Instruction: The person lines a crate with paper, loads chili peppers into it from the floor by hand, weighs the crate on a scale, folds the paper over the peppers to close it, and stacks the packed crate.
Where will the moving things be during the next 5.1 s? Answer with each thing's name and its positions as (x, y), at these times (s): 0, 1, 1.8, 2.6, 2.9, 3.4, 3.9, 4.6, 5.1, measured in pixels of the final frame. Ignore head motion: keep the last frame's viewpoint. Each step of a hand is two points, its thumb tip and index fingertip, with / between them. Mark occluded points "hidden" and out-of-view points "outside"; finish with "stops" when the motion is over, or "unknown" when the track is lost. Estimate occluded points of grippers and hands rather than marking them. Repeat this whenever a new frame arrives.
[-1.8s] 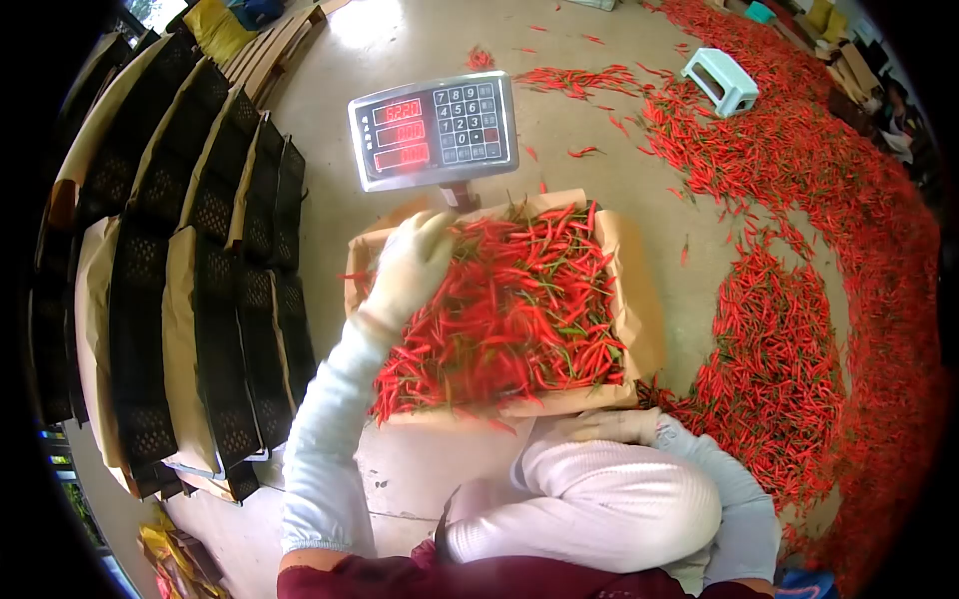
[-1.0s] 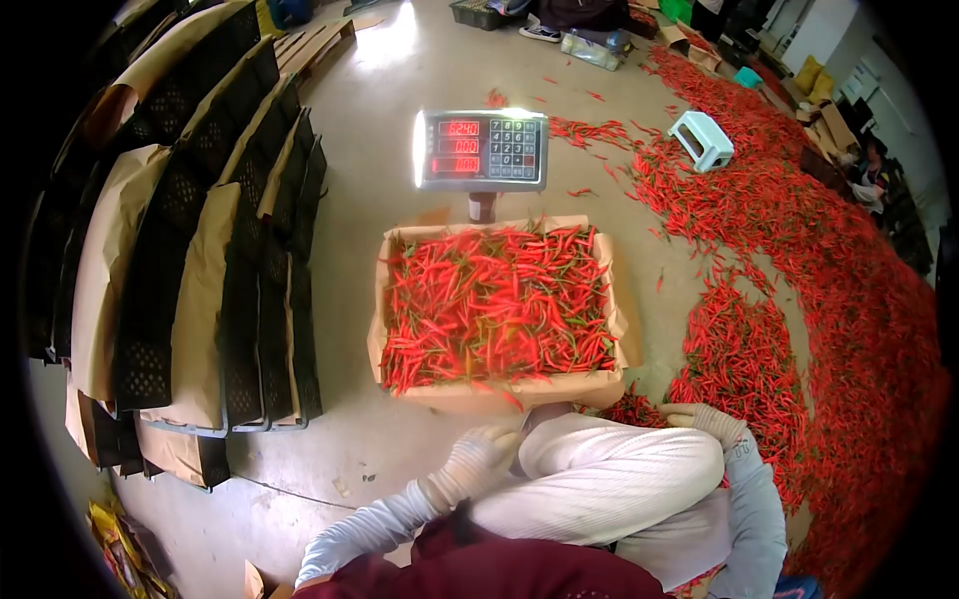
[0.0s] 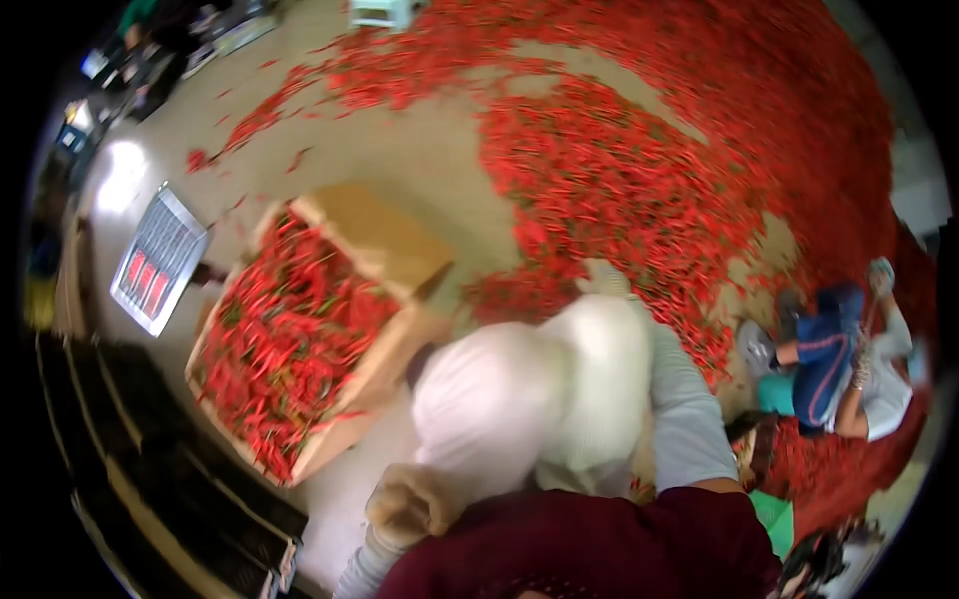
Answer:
handful of red chilies: hidden (598, 217) (299, 282) (221, 297) (264, 261) (198, 343) hidden hidden hidden
small bunch of red chilies: hidden hidden hidden hidden hidden hidden hidden (242, 328) (195, 327)
left hand: (379, 501)/(417, 502) (349, 546)/(368, 525) (435, 475)/(464, 449) (428, 479)/(450, 445) (423, 478)/(450, 444) (421, 471)/(449, 447) (425, 466)/(457, 444) (416, 472)/(431, 470) (408, 471)/(439, 450)
right hand: (556, 275)/(554, 273) (602, 219)/(599, 200) (268, 280)/(244, 257) (216, 296)/(209, 274) (262, 249)/(251, 228) (202, 356)/(190, 315) (256, 356)/(235, 308) (251, 335)/(237, 315) (201, 354)/(189, 320)

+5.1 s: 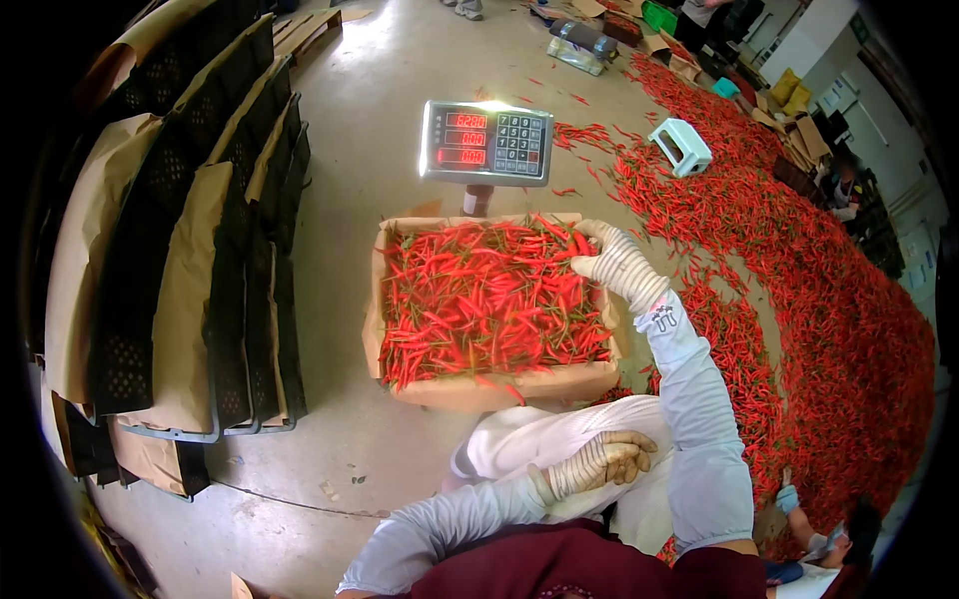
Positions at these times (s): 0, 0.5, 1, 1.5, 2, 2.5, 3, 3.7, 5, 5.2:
small bunch of red chilies: (581, 246) (624, 258) hidden hidden hidden hidden hidden hidden hidden hidden
green chili: hidden hidden hidden hidden (618, 332) (631, 372) (717, 426) hidden hidden hidden
left hand: (637, 452)/(653, 453) (633, 454)/(652, 452) (638, 450)/(656, 454) (634, 451)/(652, 451) (631, 411)/(649, 411) (637, 398)/(651, 400) (691, 417)/(699, 397) (737, 547)/(743, 511) (497, 354)/(473, 357) (485, 356)/(467, 356)
right hand: (572, 263)/(569, 233) (634, 273)/(631, 242) (681, 327)/(679, 315) (577, 323)/(582, 315) (626, 323)/(616, 324) (655, 374)/(639, 359) (710, 435)/(716, 423) (722, 546)/(722, 544) (755, 427)/(757, 416) (708, 388)/(709, 372)

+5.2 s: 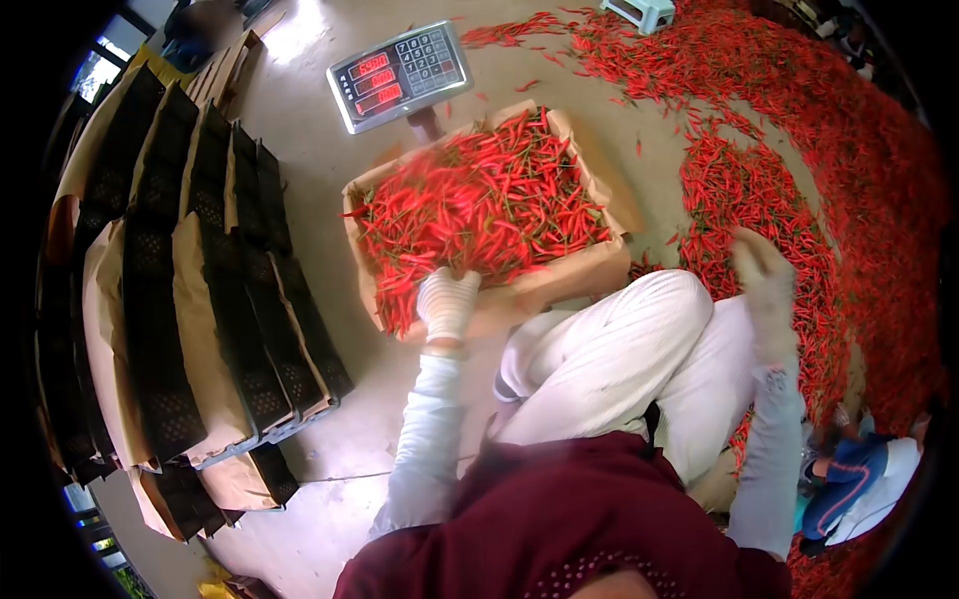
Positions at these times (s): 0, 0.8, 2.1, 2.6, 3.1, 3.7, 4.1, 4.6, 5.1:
left hand: (469, 275)/(456, 280) (445, 263)/(446, 266) (514, 214)/(518, 221) (473, 348)/(475, 343) (423, 263)/(389, 237) (399, 179)/(383, 157) (437, 172)/(436, 153) (418, 313)/(406, 315) (330, 420)/(338, 425)
right hand: (716, 245)/(714, 225) (732, 233)/(736, 220) (784, 263)/(783, 253) (658, 271)/(658, 265) (537, 223)/(527, 181) (510, 129)/(512, 100) (496, 158)/(484, 138) (559, 166)/(556, 148) (587, 168)/(582, 150)

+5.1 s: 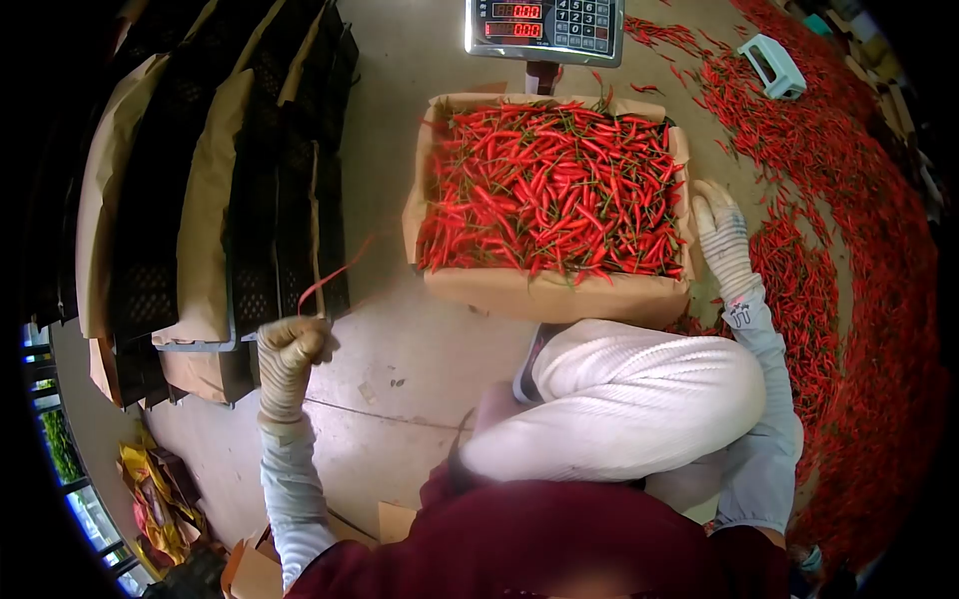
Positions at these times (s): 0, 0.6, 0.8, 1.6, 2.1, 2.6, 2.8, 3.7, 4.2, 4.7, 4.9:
left hand: (325, 357)/(331, 363) (469, 278)/(449, 233) (529, 263)/(524, 212) (418, 254)/(420, 250) (399, 216)/(412, 219) (440, 300)/(435, 285) (429, 279)/(419, 268) (556, 194)/(544, 141) (579, 191)/(582, 153) stops
right hand: (697, 205)/(698, 186) (551, 293)/(529, 281) (552, 263)/(542, 249) (679, 265)/(680, 262) (670, 219)/(672, 207) (655, 210)/(658, 189) (653, 211)/(657, 186) (602, 211)/(598, 160) (607, 183)/(599, 168) (610, 106)/(614, 106) (639, 88)/(646, 96)

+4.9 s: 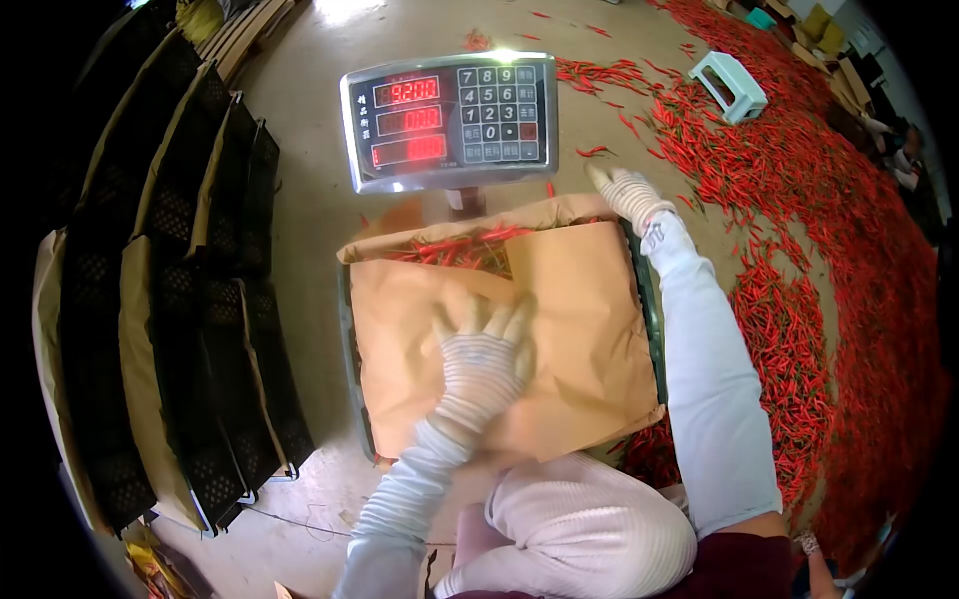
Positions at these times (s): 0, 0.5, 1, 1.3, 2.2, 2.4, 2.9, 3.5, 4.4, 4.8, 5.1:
dark plastic crate of chilies: (501, 332) (501, 332) (501, 332) (501, 332) (501, 332) (501, 332) (501, 332) (501, 332) (501, 332) (513, 365) (505, 353)
brown paper liner: (501, 329) (503, 330) (505, 333) (499, 337) (506, 353) (503, 348) (492, 359) (467, 374) (520, 388) (510, 370) (501, 356)
left hand: (523, 346)/(521, 307) (525, 355)/(522, 319) (526, 364)/(525, 322) (529, 365)/(526, 324) (541, 392)/(541, 350) (540, 392)/(542, 349) (540, 389)/(541, 347) (536, 381)/(536, 346) (381, 353)/(345, 326) (380, 371)/(350, 344) (372, 371)/(367, 374)
right hand: (589, 179)/(599, 181) (601, 175)/(588, 166) (589, 218)/(593, 228) (606, 285)/(593, 264) (657, 186)/(622, 173) (562, 177)/(544, 194) (491, 240)/(510, 235) (493, 324)/(476, 310) (533, 453)/(511, 426) (640, 357)/(673, 322) (630, 320)/(641, 288)

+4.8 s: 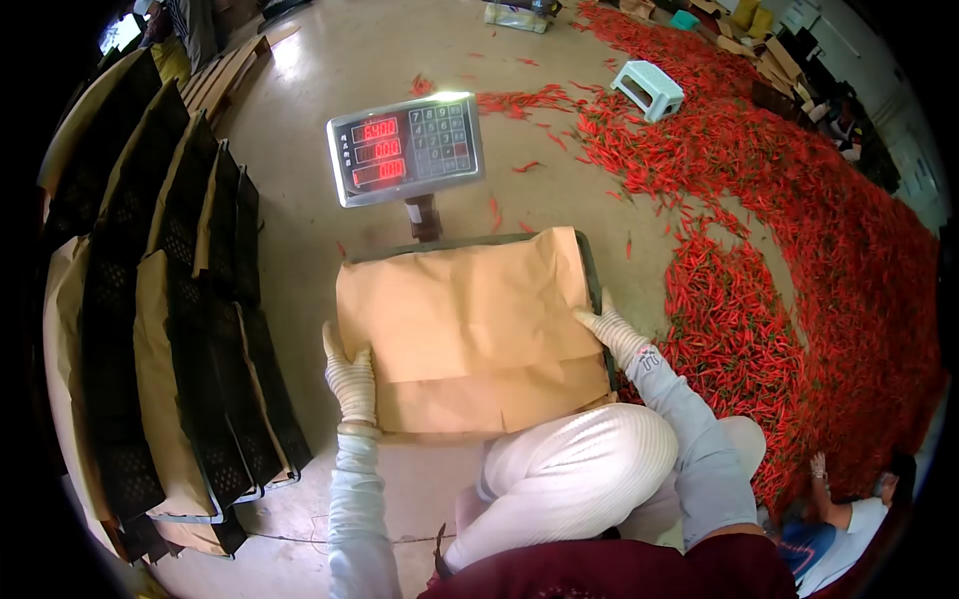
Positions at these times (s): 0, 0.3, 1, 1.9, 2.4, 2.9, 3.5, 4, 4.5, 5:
dark plastic crate of chilies: (474, 332) (466, 325) (465, 331) (454, 320) (454, 320) (454, 320) (454, 320) (454, 320) (454, 320) (458, 308)
brown paper liner: (470, 332) (462, 323) (461, 329) (455, 319) (450, 312) (450, 319) (457, 329) (433, 348) (451, 322) (458, 302)
left hand: (366, 349)/(340, 330) (360, 352)/(355, 358) (360, 361)/(310, 337) (373, 372)/(390, 349) (364, 370)/(367, 368) (360, 368)/(336, 362) (376, 398)/(365, 372) (321, 466)/(241, 435) (369, 404)/(348, 380) (348, 364)/(337, 346)
right hand: (578, 310)/(604, 282) (562, 280)/(569, 257) (610, 300)/(609, 301) (587, 246)/(570, 257) (576, 220)/(555, 239) (624, 226)/(603, 242) (623, 232)/(605, 211) (655, 299)/(653, 244) (609, 271)/(612, 245) (576, 207)/(557, 219)

